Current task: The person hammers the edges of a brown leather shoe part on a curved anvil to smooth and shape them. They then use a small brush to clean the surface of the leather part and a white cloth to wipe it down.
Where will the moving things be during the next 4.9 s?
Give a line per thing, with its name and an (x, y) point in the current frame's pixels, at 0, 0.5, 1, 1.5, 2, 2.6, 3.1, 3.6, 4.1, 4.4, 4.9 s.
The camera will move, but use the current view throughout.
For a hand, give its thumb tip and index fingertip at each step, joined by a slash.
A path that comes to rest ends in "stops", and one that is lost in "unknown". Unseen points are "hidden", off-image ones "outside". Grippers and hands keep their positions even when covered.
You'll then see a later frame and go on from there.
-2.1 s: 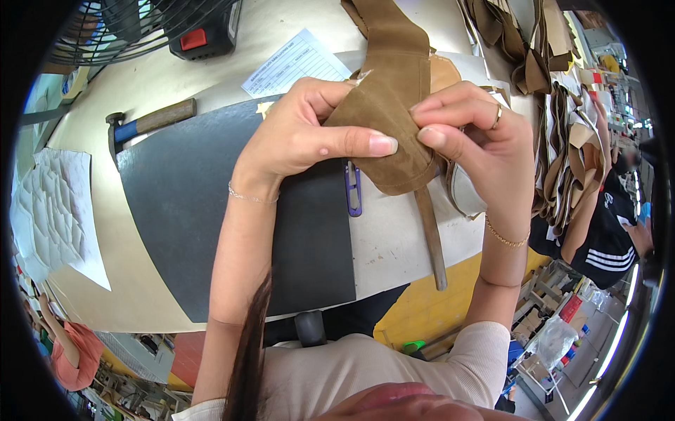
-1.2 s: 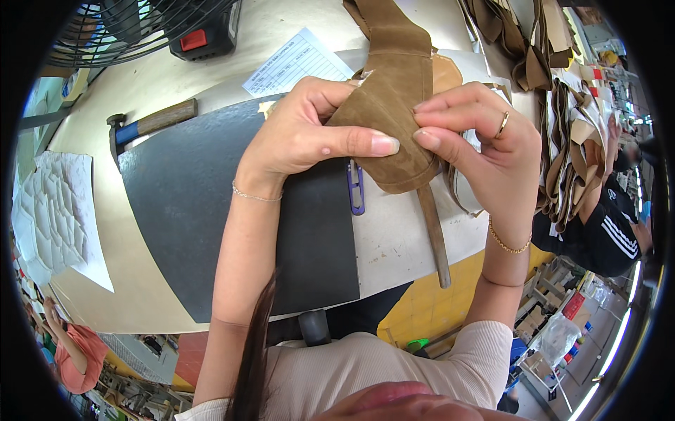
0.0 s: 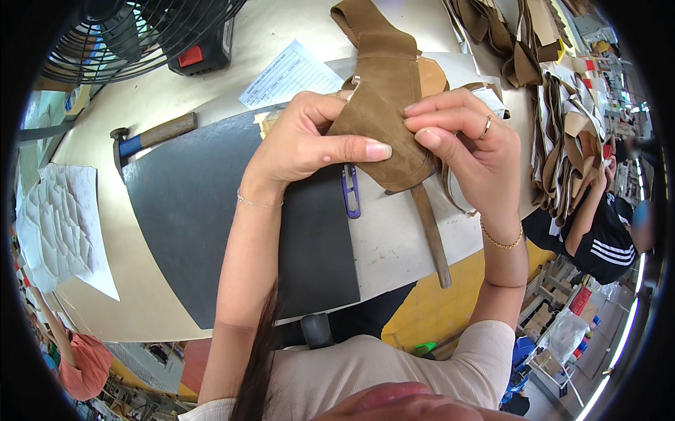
brown leather shoe upper: (384, 107) (384, 108) (386, 107) (389, 94) (395, 96) (406, 97) stops
left hand: (380, 154)/(386, 133) (374, 160)/(383, 135) (377, 166)/(386, 139) (378, 149)/(387, 123) (368, 114)/(388, 82) (386, 134)/(400, 94) (385, 134)/(400, 91) (390, 135)/(402, 89) (390, 136)/(396, 82) (389, 133)/(391, 76) (391, 134)/(401, 90)
right hand: (411, 138)/(410, 122) (413, 144)/(410, 125) (409, 137)/(411, 125) (436, 138)/(438, 106) (425, 127)/(421, 105) (417, 119)/(422, 83) (432, 124)/(436, 88) (418, 137)/(441, 82) stops

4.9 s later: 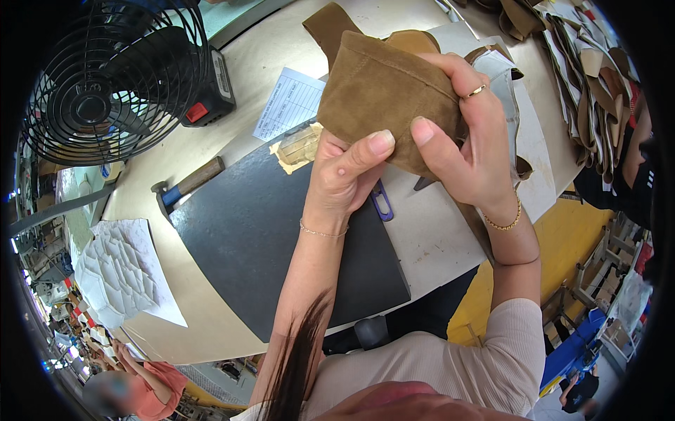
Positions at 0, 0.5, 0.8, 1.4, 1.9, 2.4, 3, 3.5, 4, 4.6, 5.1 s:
left hand: (382, 136)/(386, 87) (381, 135)/(388, 88) (380, 136)/(388, 89) (382, 132)/(386, 89) (381, 133)/(388, 90) (383, 135)/(389, 93) (384, 135)/(385, 90) (386, 134)/(388, 85) (383, 143)/(389, 97) (387, 142)/(393, 96) (354, 117)/(378, 81)
right hand: (413, 130)/(414, 66) (410, 128)/(413, 64) (412, 130)/(413, 65) (410, 121)/(410, 64) (407, 126)/(411, 63) (408, 126)/(411, 64) (409, 124)/(408, 64) (411, 125)/(411, 66) (417, 124)/(413, 63) (414, 124)/(412, 63) (455, 75)/(403, 57)

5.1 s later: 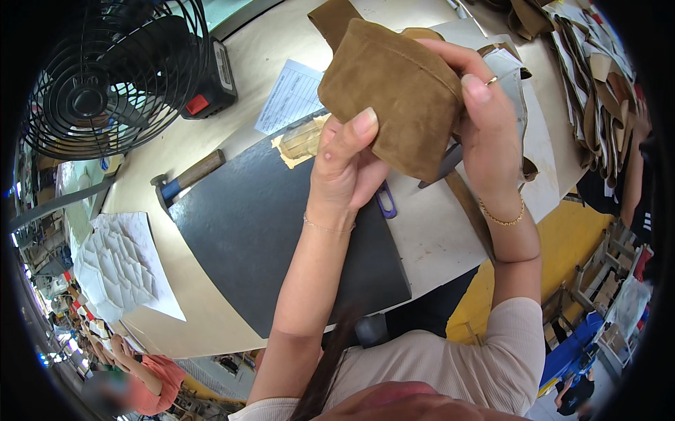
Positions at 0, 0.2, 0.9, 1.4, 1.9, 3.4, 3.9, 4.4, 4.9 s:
brown leather shoe upper: (392, 92) (394, 92) (376, 80) (403, 400) outside (379, 330) (389, 325) (381, 325) (381, 324)
hammer with long wooden handle: (467, 203) (467, 203) (467, 203) (467, 203) (467, 203) (467, 203) (471, 215) (402, 398) (400, 407)
left hand: (361, 111)/(385, 75) (367, 112)/(391, 74) (334, 92)/(357, 51) unknown
right hand: (468, 71)/(413, 51) (467, 73)/(418, 47) (439, 93)/(459, 29) (546, 304)/(583, 259) (475, 420)/(482, 412) (376, 324)/(388, 300) (457, 186)/(471, 167) (429, 345)/(420, 334) (427, 354)/(417, 351)

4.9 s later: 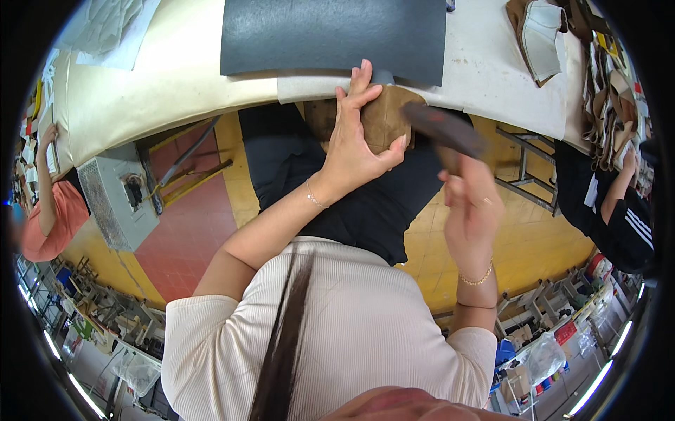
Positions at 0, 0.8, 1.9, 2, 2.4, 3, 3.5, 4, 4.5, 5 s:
hammer with long wooden handle: (454, 166) (438, 172) (445, 186) (434, 189) (420, 173) (445, 169) (485, 187) (486, 185) (479, 183) (476, 184)
right hand: (440, 174)/(448, 137) (434, 180)/(430, 144) (426, 185)/(432, 144) (419, 186)/(428, 148) (413, 178)/(414, 139) (441, 175)/(450, 136) (525, 181)/(509, 157) (520, 183)/(503, 153) (506, 177)/(493, 150) (491, 177)/(484, 152)

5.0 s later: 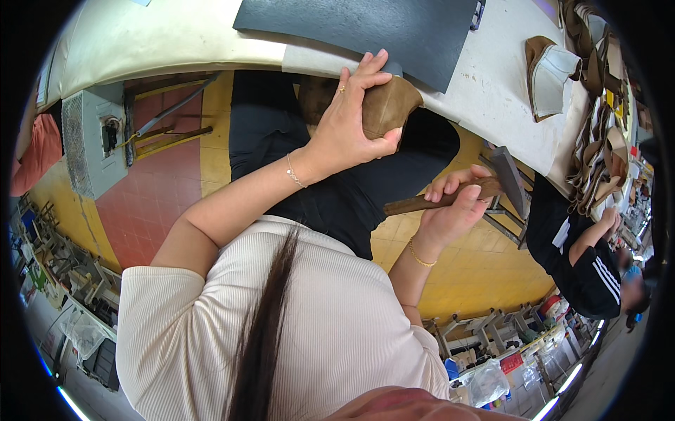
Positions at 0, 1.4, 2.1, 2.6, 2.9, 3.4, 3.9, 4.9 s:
hammer with long wooden handle: (458, 195) (415, 158) (429, 170) (425, 173) (407, 155) (408, 158) (400, 163) (412, 177)
right hand: (476, 190)/(472, 166) (408, 161)/(424, 119) (408, 152)/(425, 114) (407, 154)/(428, 115) (406, 155)/(419, 118) (404, 161)/(416, 124) (406, 168)/(419, 124) (401, 175)/(419, 141)

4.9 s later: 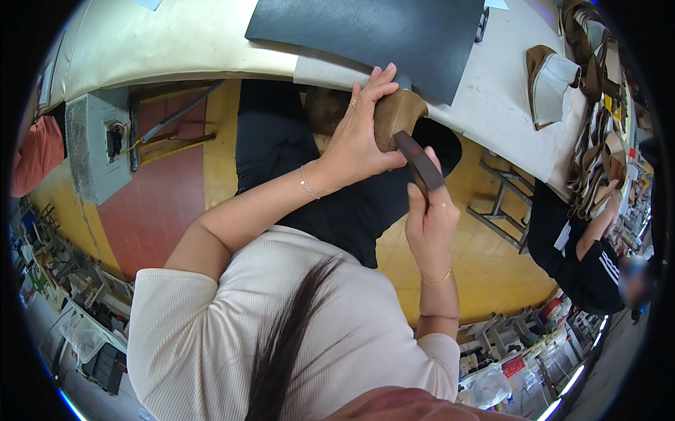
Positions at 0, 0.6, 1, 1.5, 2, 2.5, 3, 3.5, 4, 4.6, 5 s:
brown leather shoe upper: (398, 116) (394, 119) (392, 124) (392, 124) (391, 121) (396, 116) (396, 126) (388, 190) (478, 215) (483, 221) (483, 206)
hammer with long wooden handle: (424, 187) (467, 164) (444, 135) (453, 130) (451, 117) (438, 174) (511, 129) stops
left hand: (409, 150)/(399, 85) (403, 147)/(394, 84) (399, 146)/(388, 80) (396, 145)/(379, 67) (394, 143)/(371, 64) (398, 152)/(380, 64) (393, 153)/(378, 72) (409, 184)/(418, 129) (458, 194)/(469, 191) (476, 229)/(486, 200) (469, 207)/(476, 186)
right hand: (410, 184)/(427, 151) (429, 157)/(441, 117) (430, 145)/(436, 108) (441, 131)/(440, 92) (437, 125)/(434, 91) (409, 170)/(425, 132) (499, 110)/(511, 97) (397, 218)/(372, 208) (493, 252)/(483, 222) (506, 250)/(512, 218) (456, 230)/(520, 199)

